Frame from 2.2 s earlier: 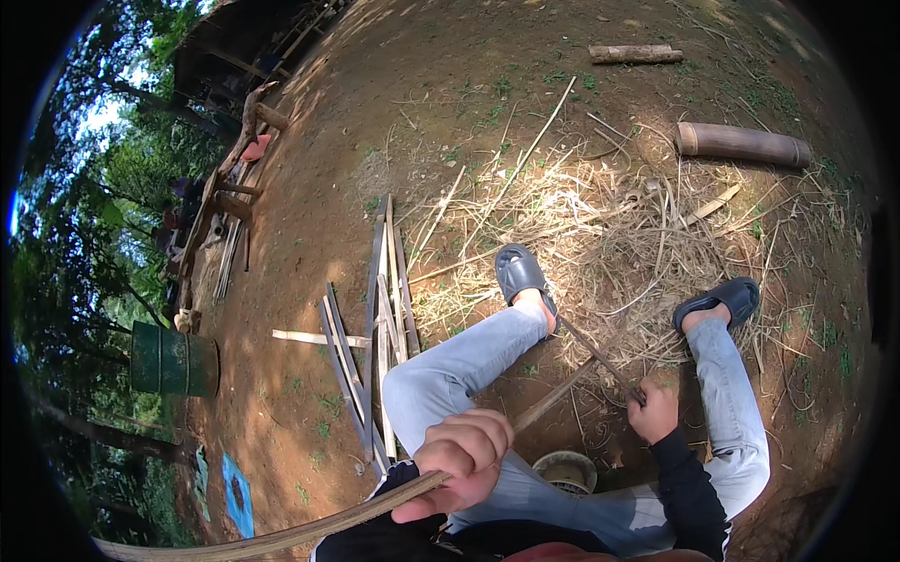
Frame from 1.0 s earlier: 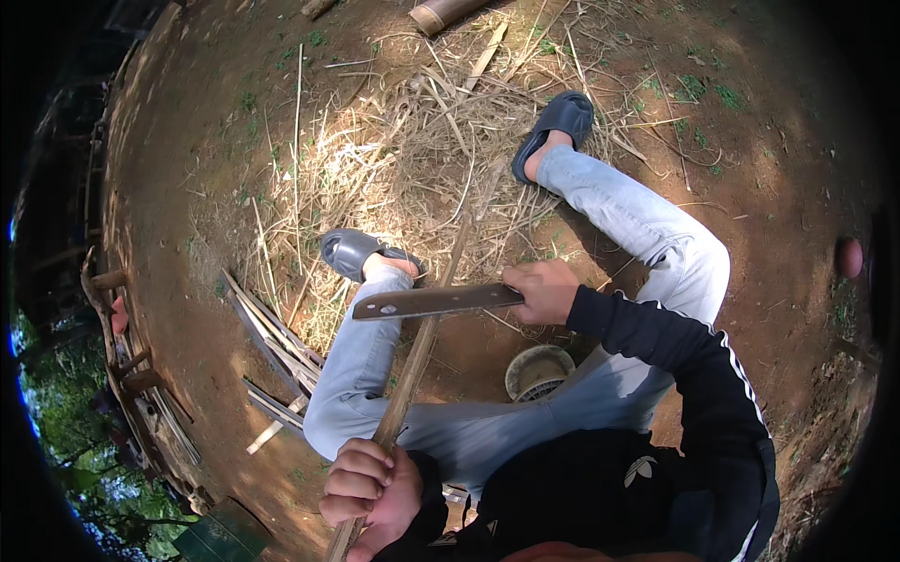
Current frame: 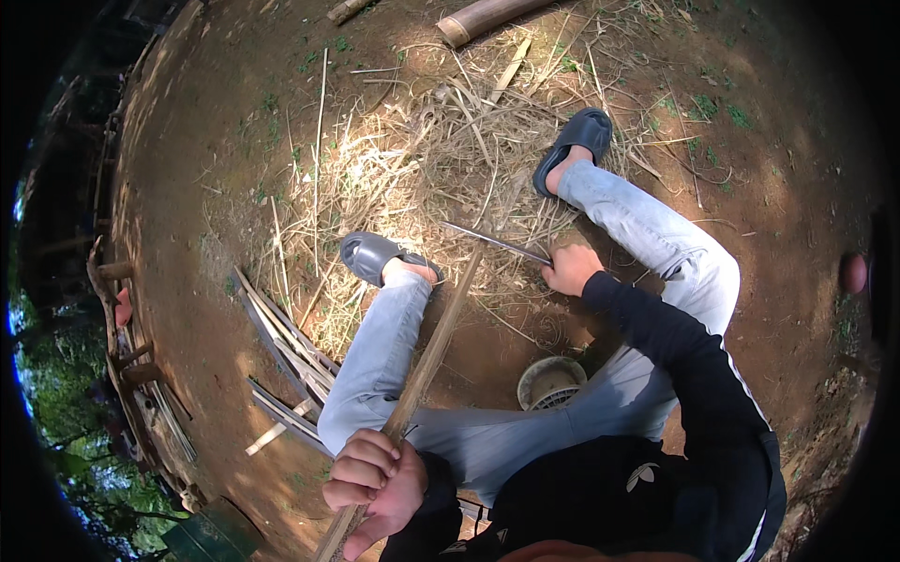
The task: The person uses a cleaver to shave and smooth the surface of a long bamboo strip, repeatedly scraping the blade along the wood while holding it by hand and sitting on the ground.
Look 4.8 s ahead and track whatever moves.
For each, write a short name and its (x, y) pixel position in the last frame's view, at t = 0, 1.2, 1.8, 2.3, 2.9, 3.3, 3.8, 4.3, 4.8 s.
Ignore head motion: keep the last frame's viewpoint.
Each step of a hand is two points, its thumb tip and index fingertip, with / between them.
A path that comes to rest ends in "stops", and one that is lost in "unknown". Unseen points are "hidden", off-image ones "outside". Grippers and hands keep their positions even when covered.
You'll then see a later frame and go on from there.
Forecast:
long bamboo strip: (406, 400) (362, 399) (348, 400) (350, 402) (347, 400) (347, 390) (350, 397) (343, 401) (358, 402)
cleaver with holes in the blade: (503, 246) (440, 289) (458, 246) (428, 293) (477, 228) (449, 247) (463, 243) (468, 233) (458, 257)
left hand: (347, 559)/(366, 496) (296, 516)/(300, 465) (281, 504)/(290, 459) (283, 507)/(293, 461) (282, 503)/(290, 453) (275, 495)/(285, 448) (286, 501)/(294, 452) (282, 493)/(291, 444) (297, 509)/(302, 460)
right hand: (545, 266)/(553, 260) (497, 296)/(503, 281) (506, 275)/(515, 263) (497, 288)/(508, 279) (513, 259)/(522, 256) (496, 278)/(504, 271) (505, 276)/(514, 265) (507, 273)/(516, 264) (498, 274)/(508, 268)

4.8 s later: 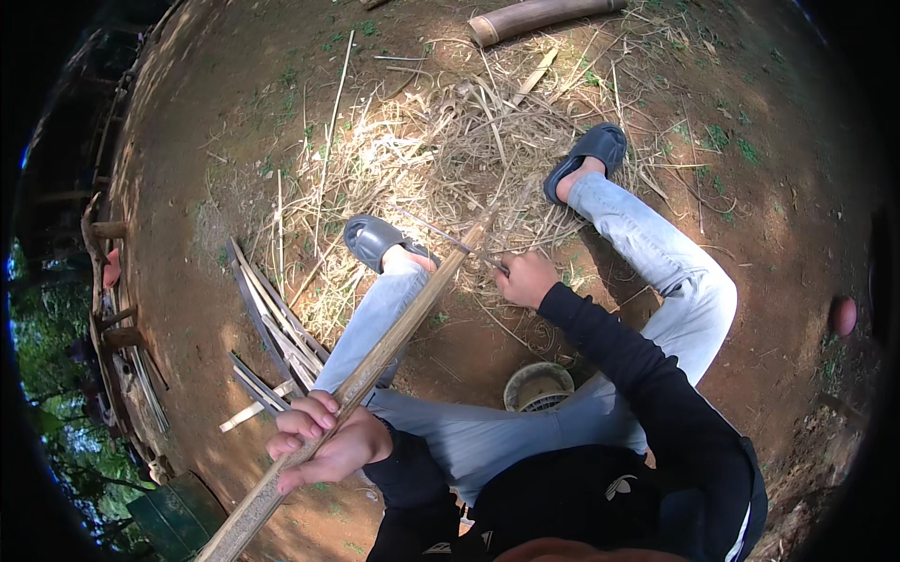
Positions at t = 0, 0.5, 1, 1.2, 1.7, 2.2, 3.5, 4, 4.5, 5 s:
long bamboo strip: (359, 382) (354, 384) (347, 378) (348, 377) (344, 376) (347, 370) (337, 379) (256, 387) (351, 361) (370, 318)
cleaver with holes in the blade: (467, 250) (463, 238) (485, 223) (445, 248) (471, 223) (487, 217) (518, 218) (528, 252) (451, 485) (451, 485)
left hand: (281, 492)/(292, 439) (279, 490)/(292, 438) (266, 476)/(282, 424) (267, 481)/(283, 432) (263, 475)/(278, 428) (263, 478)/(276, 428) (258, 465)/(273, 421) (213, 489)/(213, 461) (359, 309)/(371, 287) (407, 286)/(426, 270)
right hand: (504, 271)/(514, 267) (502, 269)/(510, 266) (513, 255)/(522, 249) (497, 270)/(506, 266) (502, 257)/(512, 254) (508, 260)/(518, 255) (556, 251)/(564, 255) (541, 242)/(549, 232) (480, 272)/(465, 248) (500, 252)/(487, 249)

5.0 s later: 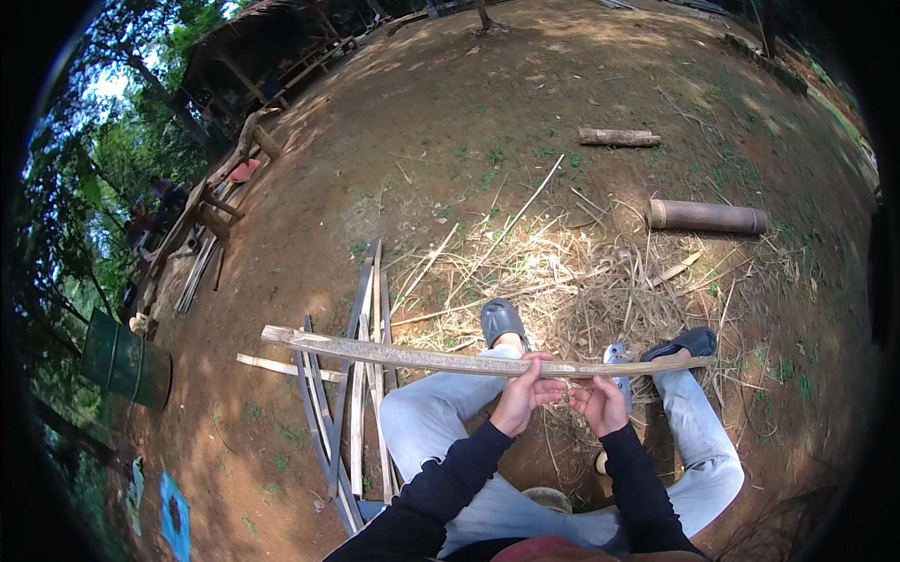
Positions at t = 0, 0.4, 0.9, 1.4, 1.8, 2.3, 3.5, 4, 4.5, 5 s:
long bamboo strip: (492, 365) (500, 372) (515, 372) (610, 370) (685, 375) (698, 273) (514, 216) (497, 231) (559, 227) (521, 232)
left hand: (535, 359)/(550, 358) (538, 362)/(554, 361) (535, 364)/(554, 360) (575, 390)/(588, 381) (582, 402)/(588, 395) (600, 431)/(592, 380) (585, 403)/(579, 401) (574, 402)/(571, 392) stops
right hand: (598, 375)/(589, 370) (611, 373)/(600, 372) (614, 373)/(604, 362) (676, 373)/(672, 348) (743, 382)/(743, 355) (643, 387)/(636, 374) (596, 376)/(594, 388) (624, 387)/(611, 399) (595, 380)/(591, 393) (586, 398)/(584, 383)

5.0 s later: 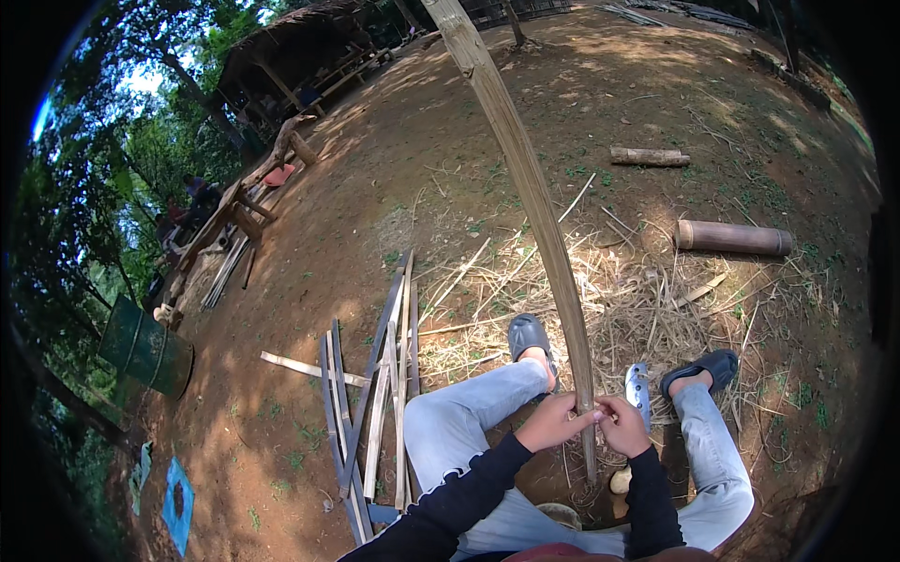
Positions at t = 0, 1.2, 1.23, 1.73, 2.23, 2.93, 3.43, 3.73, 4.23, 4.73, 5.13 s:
long bamboo strip: (551, 246) (694, 238) (690, 239) (631, 242) (620, 245) (603, 242) (617, 240) (603, 240) (457, 253) (398, 208) (469, 307)
cleaver with holes in the blade: (638, 400) (638, 400) (638, 400) (638, 400) (638, 400) (638, 400) (638, 400) (638, 400) (638, 400) (638, 400) (725, 358)
left hand: (600, 416)/(591, 408) (627, 453)/(615, 441) (628, 453)/(615, 440) (617, 443)/(618, 427) (618, 438)/(609, 431) (608, 431)/(607, 415) (614, 431)/(607, 420) (609, 433)/(605, 423) (562, 383)/(565, 373) (555, 329)/(557, 318) (529, 338)/(532, 326)
right hand: (606, 413)/(605, 398) (712, 317)/(700, 351) (713, 319)/(701, 354) (630, 360)/(652, 377) (623, 389)/(647, 400) (617, 420)/(630, 429) (637, 401)/(643, 411) (627, 402)/(627, 415) (623, 409)/(625, 418) (641, 441)/(652, 436) (632, 463)/(647, 457)

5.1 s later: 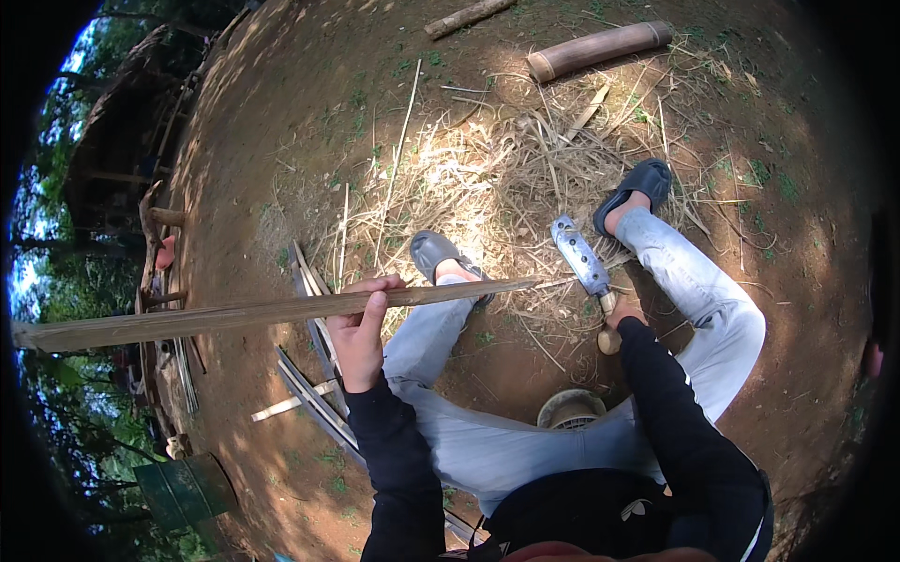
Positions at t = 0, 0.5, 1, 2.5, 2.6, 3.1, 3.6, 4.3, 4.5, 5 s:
long bamboo strip: (302, 309) (325, 321) (239, 397) (445, 467) (463, 466) (528, 396) (528, 394) (476, 366) (495, 375) (498, 374)
cleaver with holes in the blade: (585, 267) (584, 256) (306, 355) (212, 390) (228, 390) (266, 426) (266, 444) (360, 359) (348, 376) (325, 403)
left hand: (380, 297)/(379, 281) (391, 306)/(392, 290) (301, 367)/(313, 351) (490, 430)/(486, 428) (499, 442)/(497, 438) (544, 474)/(517, 464) (551, 474)/(532, 466) (486, 429)/(496, 431) (516, 437)/(519, 436) (521, 431)/(525, 430)
right hand: (609, 318)/(623, 303) (584, 313)/(596, 300) (559, 271)/(557, 251) (590, 317)/(596, 309) (584, 322)/(593, 311) (574, 362)/(582, 330) (577, 352)/(584, 324) stops

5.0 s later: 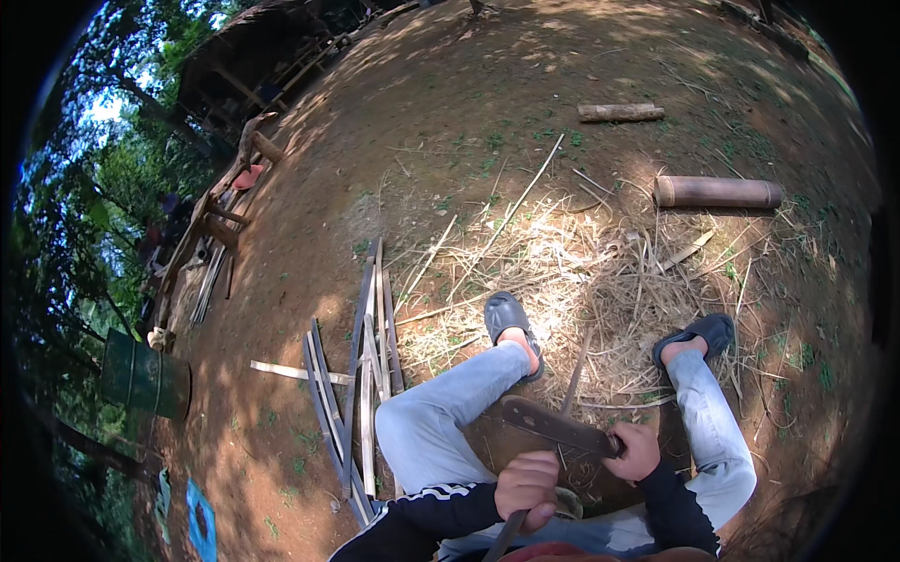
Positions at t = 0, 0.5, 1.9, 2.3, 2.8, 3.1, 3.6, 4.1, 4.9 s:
long bamboo strip: (553, 447) (541, 450) (391, 476) (399, 472) (503, 432) (531, 411) (521, 429) (474, 470) (466, 451)
cleaver with holes in the blade: (562, 429) (593, 379) (524, 404) (509, 409) (485, 422) (467, 434) (487, 404) (470, 430) (461, 436)
left hand: (552, 501)/(549, 501) (556, 499)/(550, 503) (445, 427)/(466, 437) (442, 432)/(463, 441) (460, 465)/(477, 469) (472, 470)/(484, 473) (467, 462)/(486, 469) (437, 464)/(459, 455) (390, 489)/(425, 476)
right hand: (602, 451)/(614, 440) (607, 436)/(609, 437) (569, 428)/(592, 405) (562, 442)/(559, 413) (563, 453)/(551, 425) (556, 460)/(547, 429) (550, 458)/(550, 431) (547, 459)/(548, 434) (531, 470)/(536, 445)

